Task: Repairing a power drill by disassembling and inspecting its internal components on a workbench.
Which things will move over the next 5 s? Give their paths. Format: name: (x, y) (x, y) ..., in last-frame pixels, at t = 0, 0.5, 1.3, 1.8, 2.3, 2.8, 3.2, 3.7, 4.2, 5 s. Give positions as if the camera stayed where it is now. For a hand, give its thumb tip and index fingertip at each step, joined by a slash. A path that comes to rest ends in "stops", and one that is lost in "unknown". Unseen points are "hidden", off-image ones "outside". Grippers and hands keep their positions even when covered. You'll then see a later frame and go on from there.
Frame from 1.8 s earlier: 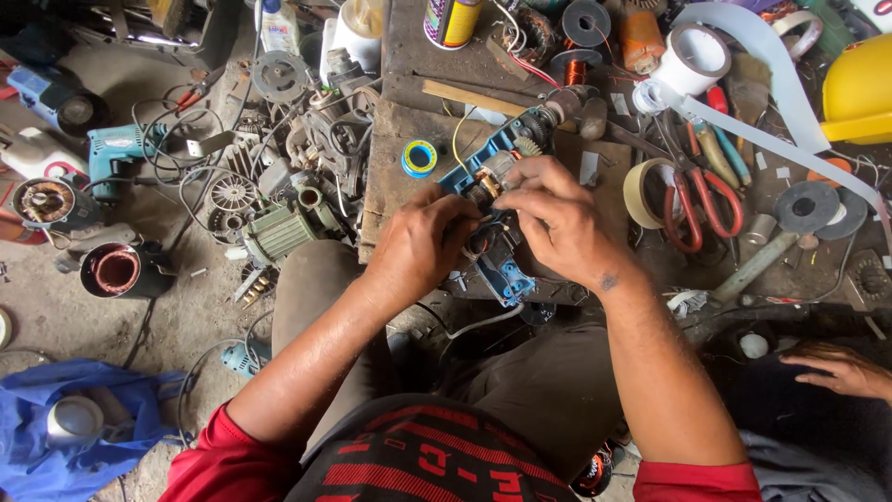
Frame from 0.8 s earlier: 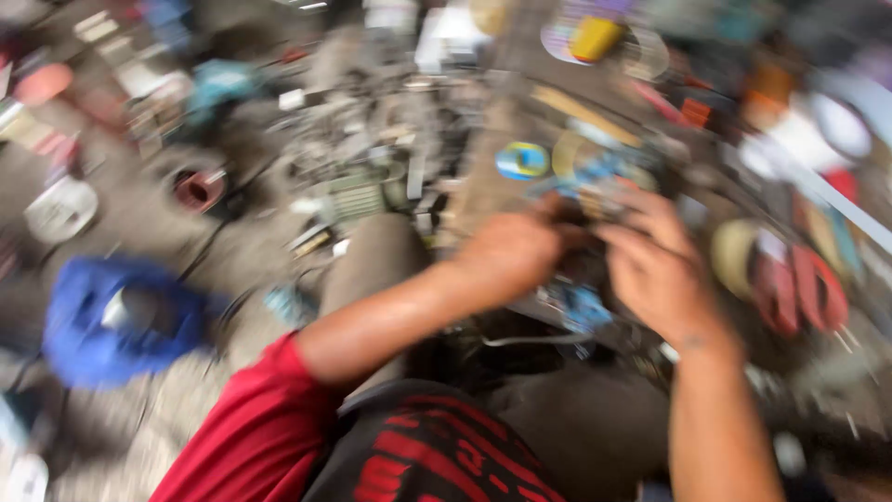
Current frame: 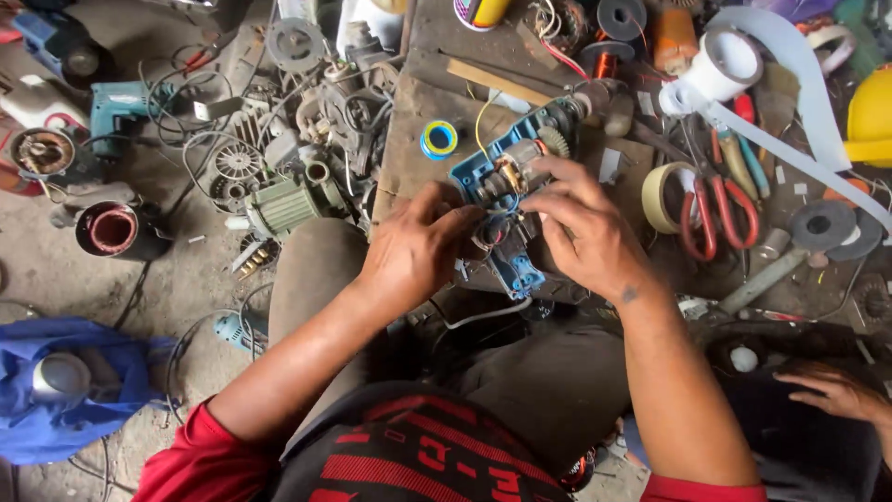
opened blue power drill: (510, 183) (503, 177) (498, 182) (501, 168) (510, 157) (512, 156) (515, 157) (514, 164) (532, 165) (526, 167)
left hand: (466, 232)/(485, 209) (472, 239)/(493, 214) (472, 226)/(478, 225) (459, 247)/(495, 218) (481, 227)/(491, 212) (471, 179)/(481, 171) (482, 208)/(502, 189) (485, 221)/(494, 203) (500, 223)/(512, 204) (496, 225)/(511, 198)
right hand: (545, 212)/(517, 205) (539, 213)/(509, 204) (533, 221)/(507, 210) (542, 212)/(524, 194) (541, 194)/(517, 181) (541, 189)/(516, 181) (557, 204)/(518, 181) (546, 198)/(511, 180) (777, 173)/(765, 161) (533, 78)/(518, 68)

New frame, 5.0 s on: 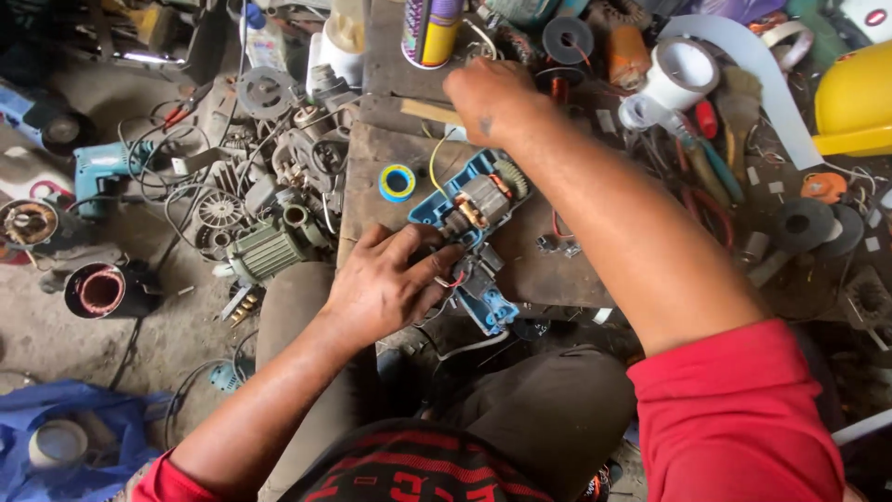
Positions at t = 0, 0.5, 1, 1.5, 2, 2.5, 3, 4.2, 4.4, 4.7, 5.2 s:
opened blue power drill: (471, 213) (450, 213) (450, 213) (450, 213) (443, 207) (445, 210) (441, 205) (445, 202) stops
flat wooden stick: (453, 116) (625, 196) (578, 254) (573, 279) (552, 285) (571, 265) (558, 270) (594, 252) (601, 243) (591, 256) (587, 278)
left hand: (448, 273)/(459, 246) (429, 277)/(442, 250) (428, 275)/(444, 246) (423, 269)/(441, 246) (421, 284)/(433, 263) (424, 277)/(437, 249) (429, 271)/(428, 249) (432, 276)/(445, 247) (437, 270)/(442, 241) stops
right hand: (479, 117)/(464, 107) (557, 196)/(553, 187) (531, 257)/(533, 234) (492, 249)/(484, 240) (478, 261)/(466, 246) (494, 245)/(487, 237) (474, 237)/(467, 234) (507, 228)/(497, 221) (515, 221)/(508, 218) (506, 232)/(501, 224) (505, 246)/(498, 233)

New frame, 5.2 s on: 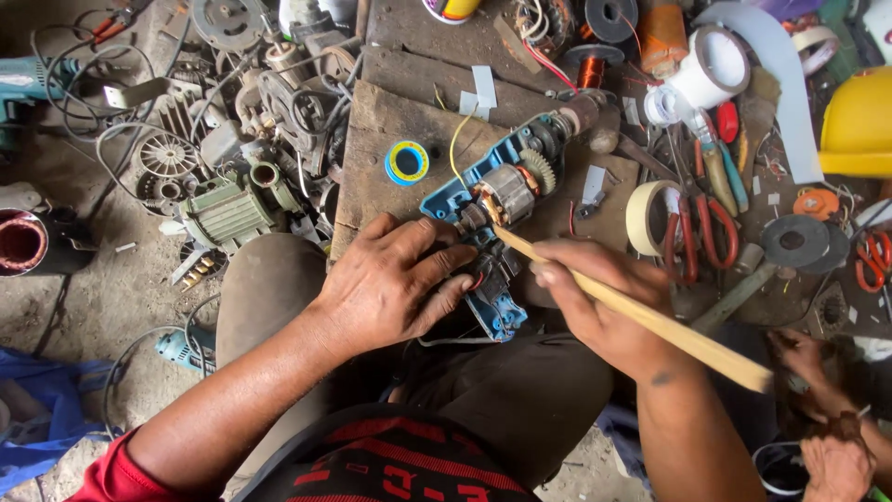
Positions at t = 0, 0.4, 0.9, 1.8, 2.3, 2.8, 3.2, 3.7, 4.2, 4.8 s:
opened blue power drill: (492, 208) (490, 211) (495, 211) (494, 209) (497, 209) (501, 214) (501, 217) (495, 216) (484, 200) (475, 192)
flat wooden stick: (631, 307) (602, 294) (620, 283) (624, 274) (621, 283) (615, 299) (600, 316) (605, 315) (609, 282) (584, 254)
left hand: (473, 283)/(474, 251) (435, 266)/(446, 244) (456, 270)/(468, 246) (453, 259)/(452, 240) (463, 268)/(466, 248) (468, 278)/(456, 261) (464, 298)/(467, 249) (458, 289)/(471, 268) (443, 277)/(462, 245) (440, 270)/(455, 235)
right hand: (552, 268)/(544, 251) (526, 268)/(517, 251) (544, 257)/(534, 243) (550, 248)/(531, 245) (549, 251)/(536, 245) (546, 260)/(538, 253) (540, 273)/(534, 266) (539, 273)/(525, 259) (504, 249)/(519, 247) (501, 232)/(505, 234)

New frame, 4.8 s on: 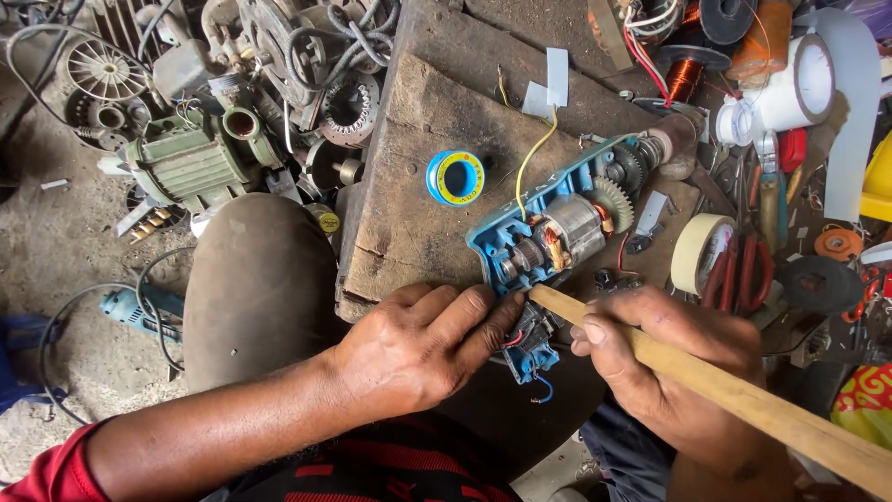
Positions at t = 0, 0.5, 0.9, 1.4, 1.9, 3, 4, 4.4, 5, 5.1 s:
opened blue power drill: (552, 245) (556, 245) (560, 253) (563, 248) (567, 259) (575, 294) (585, 328) (578, 319) (580, 315) (583, 312)
flat wooden stick: (714, 386) (708, 386) (722, 416) (718, 405) (719, 397) (719, 268) (675, 254) stops
left hand: (496, 339)/(520, 298) (499, 331)/(531, 293) (518, 333)/(535, 294) (518, 332)/(536, 290) (516, 340)/(537, 306) (493, 367)/(471, 346) (504, 376)/(516, 342) (494, 415)/(507, 399) (511, 373)/(523, 359) (508, 369)/(521, 355)
right hand: (596, 323)/(590, 313) (628, 343)/(616, 321) (630, 354)/(628, 330) (620, 350)/(616, 326) (636, 351)/(624, 332) (693, 298)/(730, 314) (556, 407)/(541, 402) (553, 382)/(541, 378) (540, 387)/(554, 354) (546, 395)/(568, 356)

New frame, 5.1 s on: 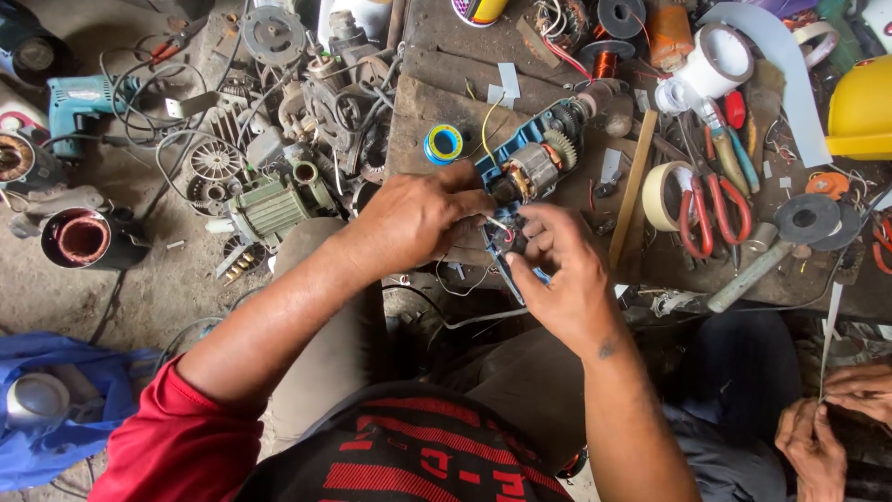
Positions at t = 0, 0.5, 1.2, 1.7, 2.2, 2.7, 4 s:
left hand: (478, 225)/(485, 214) (480, 221)/(477, 214) (476, 227)/(473, 209) (470, 221)/(471, 204) (487, 248)/(484, 196) (466, 214)/(482, 197) (470, 228)/(475, 197)
right hand: (518, 259)/(520, 215) (506, 258)/(516, 215) (501, 246)/(514, 206) (514, 250)/(528, 205) (517, 244)/(535, 235) (504, 238)/(525, 229) (513, 244)/(501, 216)

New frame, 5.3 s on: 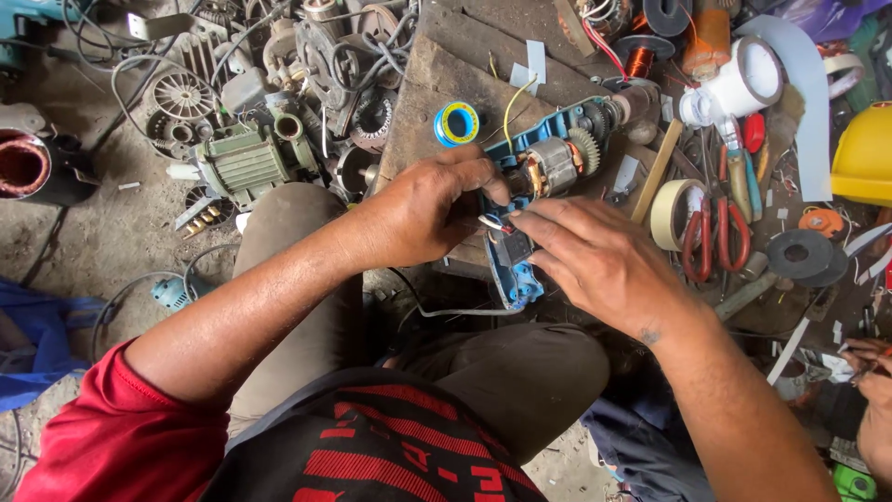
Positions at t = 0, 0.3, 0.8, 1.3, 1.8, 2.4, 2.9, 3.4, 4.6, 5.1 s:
left hand: (480, 218)/(501, 204) (463, 215)/(500, 203) (467, 249)/(487, 202) (476, 232)/(483, 200) (473, 221)/(482, 195) (472, 218)/(488, 183) (441, 241)/(473, 180) (481, 297)/(474, 301) (496, 299)/(487, 316) (483, 281)/(509, 249)
right hand: (532, 258)/(516, 216) (531, 256)/(515, 221) (524, 257)/(513, 217) (518, 251)/(513, 207) (511, 250)/(504, 215) (510, 255)/(506, 214) (506, 260)/(503, 221) (500, 269)/(494, 222) (510, 276)/(511, 235) (521, 288)/(540, 239)

